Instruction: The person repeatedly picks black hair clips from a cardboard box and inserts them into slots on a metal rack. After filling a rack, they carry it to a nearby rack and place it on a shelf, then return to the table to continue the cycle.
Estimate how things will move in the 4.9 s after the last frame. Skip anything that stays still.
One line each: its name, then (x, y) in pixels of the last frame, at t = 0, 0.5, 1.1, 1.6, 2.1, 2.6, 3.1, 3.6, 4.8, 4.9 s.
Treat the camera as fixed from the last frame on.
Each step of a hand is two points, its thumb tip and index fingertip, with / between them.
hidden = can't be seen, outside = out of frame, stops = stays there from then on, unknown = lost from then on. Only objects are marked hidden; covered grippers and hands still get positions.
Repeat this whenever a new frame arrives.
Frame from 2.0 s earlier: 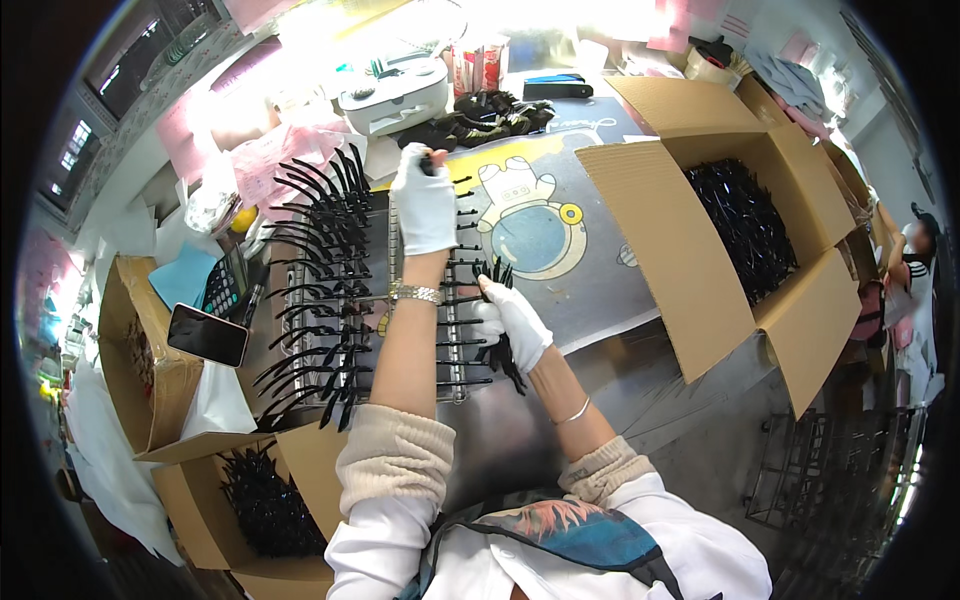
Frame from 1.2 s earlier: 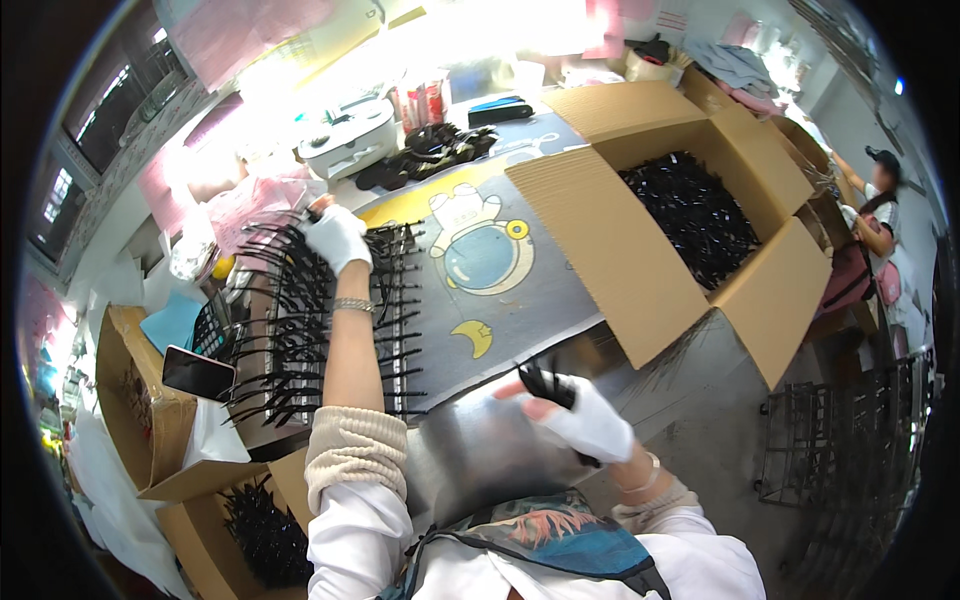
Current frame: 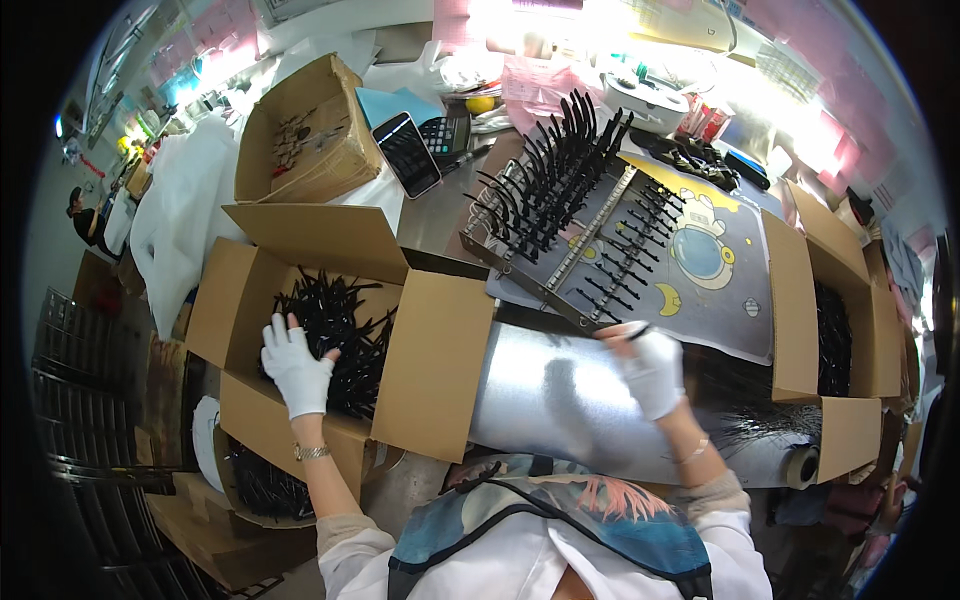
metal rack with pegs: (578, 240) (571, 227) (623, 238) stops
bunch of black plastic pieces: hidden hidden (647, 270) (651, 262) (577, 379) hidden hidden hidden hidden hidden
bunch of black plastic pieces: hidden hidden (599, 245) (562, 236) (569, 226) (632, 261) (329, 301) hidden hidden hidden
bunch of black plastic pieces: hidden hidden hidden hidden hidden hidden (633, 191) (630, 162) (622, 150) (620, 149)
left hand: (328, 351)/(290, 318) (334, 302)/(343, 290) (614, 260)/(582, 208) (590, 216)/(585, 236) (594, 215)/(591, 232) (640, 260)/(639, 260) (341, 280)/(336, 295) (616, 183)/(555, 125) (606, 151)/(599, 153) (606, 151)/(599, 152)
right hand: (612, 338)/(606, 339) (539, 276)/(539, 278) (616, 319)/(655, 294) (672, 245)/(652, 248) (585, 352)/(590, 352) (803, 303)/(818, 288) (644, 328)/(643, 324) (605, 161)/(650, 158) (604, 155)/(617, 149) (604, 153)/(621, 145)

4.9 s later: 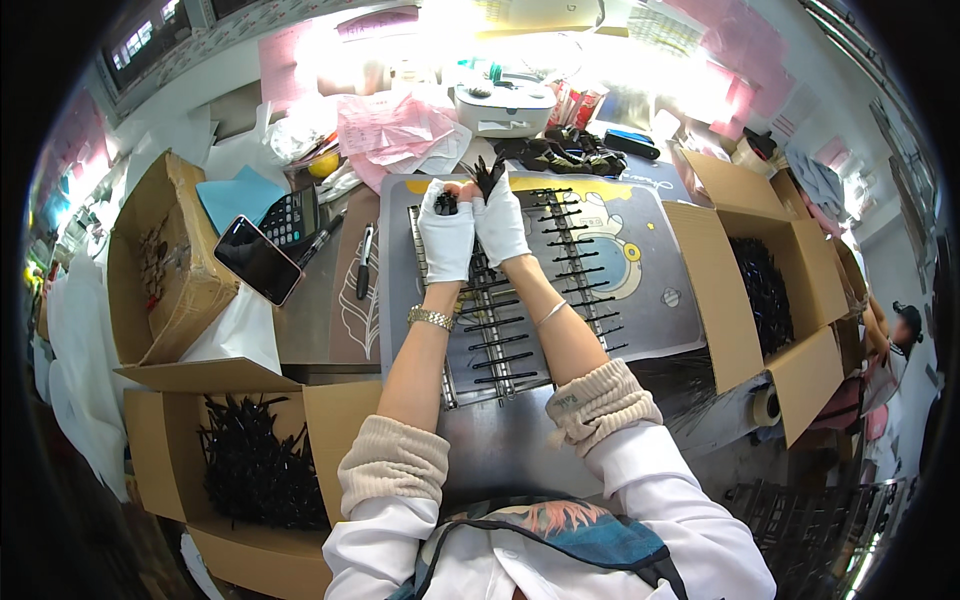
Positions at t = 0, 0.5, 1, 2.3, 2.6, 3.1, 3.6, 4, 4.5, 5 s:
metal rack with pegs: (513, 288) (513, 288) (513, 288) (501, 257) (578, 284) (560, 463) (546, 478) (509, 552) outside outside
bunch of black plastic pieces: (486, 180) (663, 279) hidden hidden hidden hidden hidden hidden hidden hidden
bunch of black plastic pieces: (446, 204) (475, 194) hidden hidden hidden hidden hidden hidden hidden hidden
left hand: (470, 189)/(462, 193) (485, 189)/(477, 190) (517, 215)/(521, 207) (455, 490)/(444, 472) (568, 478)/(536, 436) (591, 502)/(582, 491) (585, 502)/(579, 507) outside outside outside
right hand: (469, 186)/(487, 170) (675, 228)/(644, 252) (765, 209)/(785, 200) (540, 332)/(551, 328) (662, 248)/(653, 258) (569, 487)/(577, 463) (582, 525)/(580, 492) (749, 516)/(729, 505) (293, 597)/(296, 590) outside

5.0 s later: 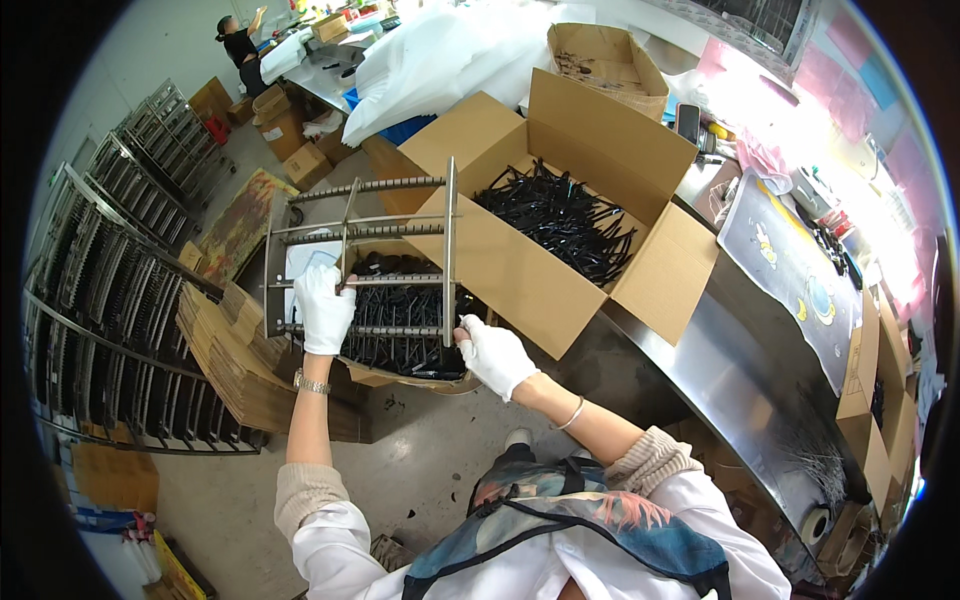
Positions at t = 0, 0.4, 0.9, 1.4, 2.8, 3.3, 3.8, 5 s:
metal rack with pegs: (363, 258) (359, 243) (449, 232) (535, 382) hidden hidden hidden hidden
thin metal rod: (442, 327) (700, 300) (699, 451) hidden hidden hidden hidden hidden
left hand: (353, 278)/(338, 288) (352, 258)/(340, 259) (435, 265)/(398, 288) (570, 432)/(564, 452) (569, 418)/(580, 412) (558, 424)/(563, 415) (581, 453)/(576, 449) unknown
right hand: (458, 339)/(464, 330) (793, 323)/(786, 323) (740, 417)/(742, 416) (753, 389)/(746, 388) unknown

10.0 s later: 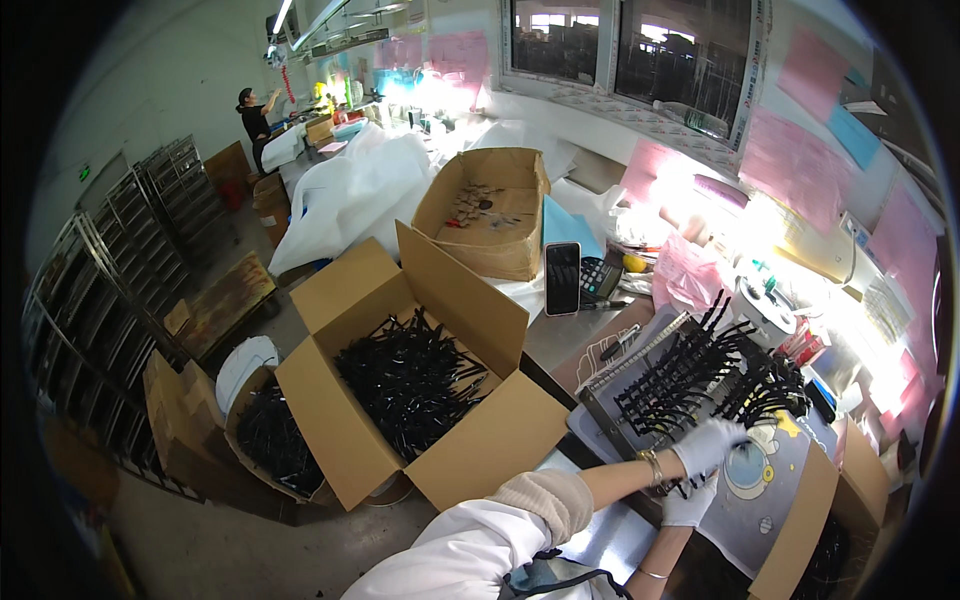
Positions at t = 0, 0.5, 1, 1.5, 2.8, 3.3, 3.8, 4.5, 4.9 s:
bunch of black plastic pieces: (780, 390) (780, 390) (776, 392) (772, 393) outside hidden hidden hidden hidden
bunch of black plastic pieces: (754, 378) (754, 378) (754, 369) (753, 360) (763, 386) (750, 469) hidden hidden hidden
bunch of black plastic pieces: hidden hidden hidden hidden hidden hidden hidden (682, 438) (707, 416)
left hand: (733, 439)/(731, 436) (671, 512)/(686, 500) (547, 482)/(570, 461) (761, 373)/(756, 355) (754, 382)/(761, 379) (732, 467)/(739, 463) (494, 417)/(479, 353) (691, 399)/(685, 393) (687, 388)/(671, 396)
right hand: (711, 469)/(699, 456) (719, 507)/(710, 493) (718, 476)/(731, 469) (762, 376)/(785, 382) (770, 595)/outside (799, 545)/(832, 525) (627, 501)/(649, 482) (667, 465)/(717, 454) (703, 400)/(705, 405)

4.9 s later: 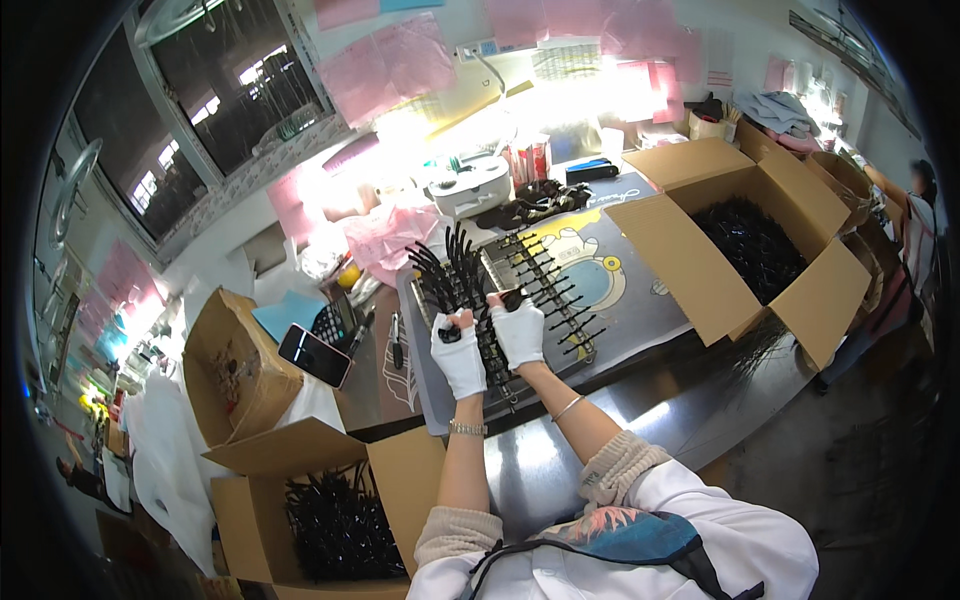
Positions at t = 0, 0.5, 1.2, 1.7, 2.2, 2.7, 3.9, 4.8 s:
bunch of black plastic pieces: (450, 331) (430, 344) (502, 306) (437, 381) hidden hidden hidden hidden
bunch of black plastic pieces: (511, 301) (530, 293) hidden hidden hidden hidden hidden hidden
bunch of black plastic pieces: hidden hidden hidden (460, 267) (460, 267) (465, 237) (741, 205) hidden
bunch of black plastic pieces: hidden hidden hidden (434, 279) (434, 279) (427, 262) (438, 249) hidden
left hand: (467, 312)/(464, 331) (435, 318)/(447, 335) (506, 299)/(500, 298) (388, 371)/(398, 363) (354, 478)/(317, 453) (449, 249)/(441, 252) (447, 245)/(451, 250) (331, 487)/(301, 472)
right hand: (493, 298)/(501, 297) (503, 291)/(499, 297) (704, 205)/(718, 191) (635, 320)/(644, 319) (542, 335)/(540, 314) (452, 241)/(471, 228) (729, 214)/(744, 195) (546, 387)/(546, 371)

